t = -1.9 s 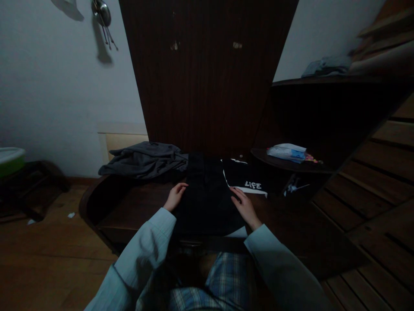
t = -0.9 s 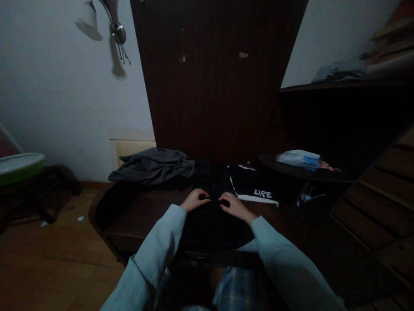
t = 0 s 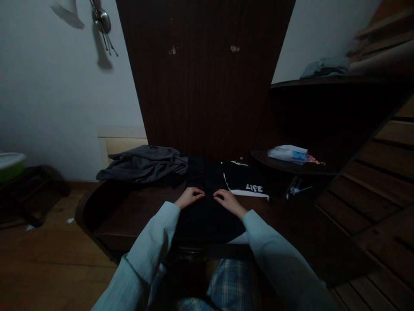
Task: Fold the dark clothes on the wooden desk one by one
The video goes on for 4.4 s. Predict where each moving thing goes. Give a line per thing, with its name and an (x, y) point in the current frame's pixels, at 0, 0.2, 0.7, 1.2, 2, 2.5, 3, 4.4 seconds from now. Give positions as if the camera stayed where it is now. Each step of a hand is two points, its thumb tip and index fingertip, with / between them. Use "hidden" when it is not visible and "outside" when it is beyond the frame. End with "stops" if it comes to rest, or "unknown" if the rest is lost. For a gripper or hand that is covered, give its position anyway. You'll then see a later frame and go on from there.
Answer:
left hand: (204, 196)/(205, 196) (203, 196)/(205, 196) (199, 199)/(200, 196) (198, 198)/(198, 196) (198, 194)/(197, 196) (198, 195)/(197, 194) (196, 195)/(199, 194) (176, 242)/(189, 230)
right hand: (215, 198)/(212, 198) (215, 198)/(213, 198) (223, 202)/(220, 200) (222, 202)/(219, 199) (221, 200)/(220, 199) (221, 199)/(219, 199) (220, 197)/(219, 198) (241, 246)/(234, 232)

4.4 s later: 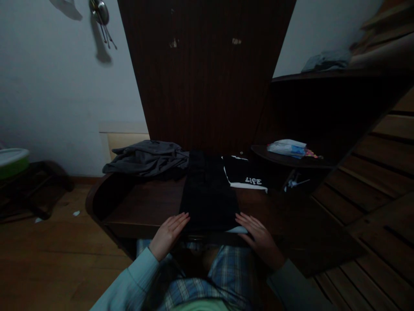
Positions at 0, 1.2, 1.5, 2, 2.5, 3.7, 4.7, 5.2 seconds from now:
left hand: (179, 230)/(191, 219) (186, 178)/(182, 172) (189, 186)/(191, 182) (182, 178)/(182, 175) (181, 197)/(179, 193) (180, 194)/(183, 194) (179, 195)/(176, 200) (179, 201)/(178, 203)
right hand: (239, 233)/(233, 221) (231, 183)/(235, 177) (230, 190)/(235, 189) (223, 185)/(222, 181) (231, 192)/(233, 195) (224, 197)/(228, 200) stops

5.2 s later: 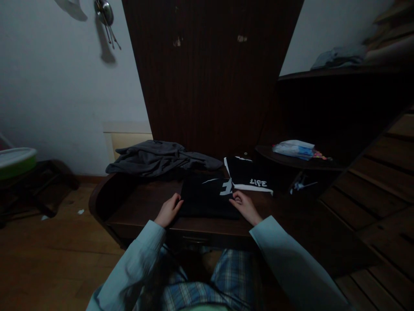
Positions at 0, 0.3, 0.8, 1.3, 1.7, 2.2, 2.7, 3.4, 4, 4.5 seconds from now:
black T-shirt with white print: (208, 197) (208, 210) (206, 205) (208, 210) (208, 213) (206, 210) (206, 207) (204, 209) (217, 211) (200, 206)
left hand: (183, 203)/(181, 205) (180, 209)/(176, 193) (188, 189)/(185, 181) (187, 188)/(186, 178) (189, 189)/(188, 180) (189, 188)/(187, 180) (189, 189)/(189, 179) (234, 250)/(234, 218) (218, 204)/(220, 206) (173, 199)/(179, 194)
right hand: (230, 201)/(234, 202) (233, 203)/(237, 199) (226, 191)/(230, 191) (226, 188)/(228, 190) (224, 190)/(226, 192) (228, 191)/(229, 192) (227, 189)/(229, 185) (234, 188)/(237, 186) (248, 180)/(240, 184) (246, 180)/(237, 186)

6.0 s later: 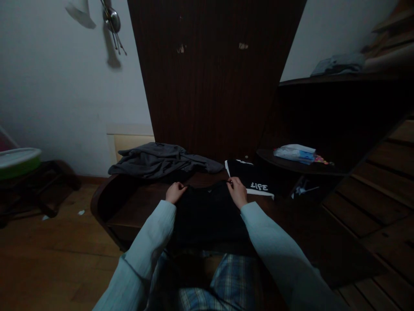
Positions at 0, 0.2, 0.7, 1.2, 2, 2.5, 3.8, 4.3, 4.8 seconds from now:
black T-shirt with white print: (207, 214) (206, 213) (206, 214) (206, 213) (205, 214) (201, 203) stops
left hand: (188, 187)/(183, 189) (184, 182)/(181, 183) (185, 187)/(182, 177) (184, 188)/(181, 182) (180, 191)/(179, 183) (174, 186)/(171, 180) (175, 218)/(176, 206) (173, 215)/(174, 209) (173, 218)/(180, 212)
right hand: (228, 183)/(227, 182) (227, 180)/(229, 179) (225, 187)/(230, 186) (223, 185)/(229, 187) (222, 191)/(226, 193) (223, 191)/(222, 187) (231, 221)/(225, 208) (230, 215)/(227, 215) (231, 218)/(222, 216)

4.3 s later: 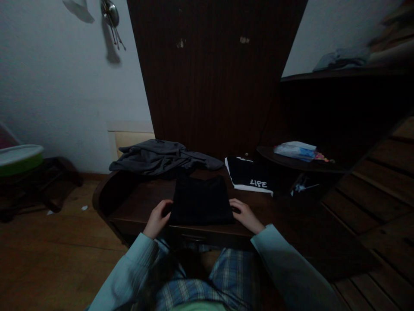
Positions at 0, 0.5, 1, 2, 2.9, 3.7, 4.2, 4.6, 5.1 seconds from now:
left hand: (172, 211)/(173, 206) (172, 215)/(180, 209) (174, 216)/(180, 208) (176, 216)/(177, 220) (174, 217)/(182, 210) (174, 216)/(178, 213) (174, 215)/(179, 208) (173, 217)/(177, 213) (177, 213)/(177, 221)

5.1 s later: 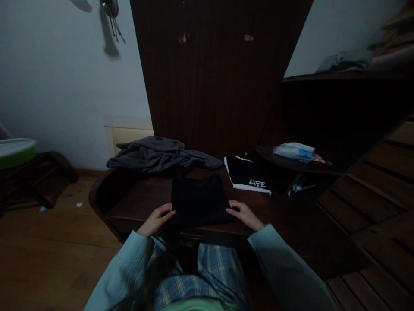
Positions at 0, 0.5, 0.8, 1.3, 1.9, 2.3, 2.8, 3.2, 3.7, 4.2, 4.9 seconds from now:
left hand: (176, 212)/(176, 220) (173, 211)/(169, 217) (172, 210)/(170, 215) (175, 209)/(173, 207) (174, 210)/(170, 209) (173, 208)/(169, 209) (174, 203)/(174, 206) (172, 204)/(173, 206) (171, 203)/(171, 206) (170, 202)/(171, 205) (173, 226)/(170, 203)
right hand: (225, 211)/(227, 215) (226, 210)/(232, 215) (226, 209)/(233, 213) (229, 208)/(228, 210) (229, 211)/(231, 214) (229, 214)/(235, 214) (228, 205)/(230, 212) (226, 207)/(231, 211) (226, 206)/(232, 210) (229, 204)/(238, 207) (229, 221)/(230, 223)

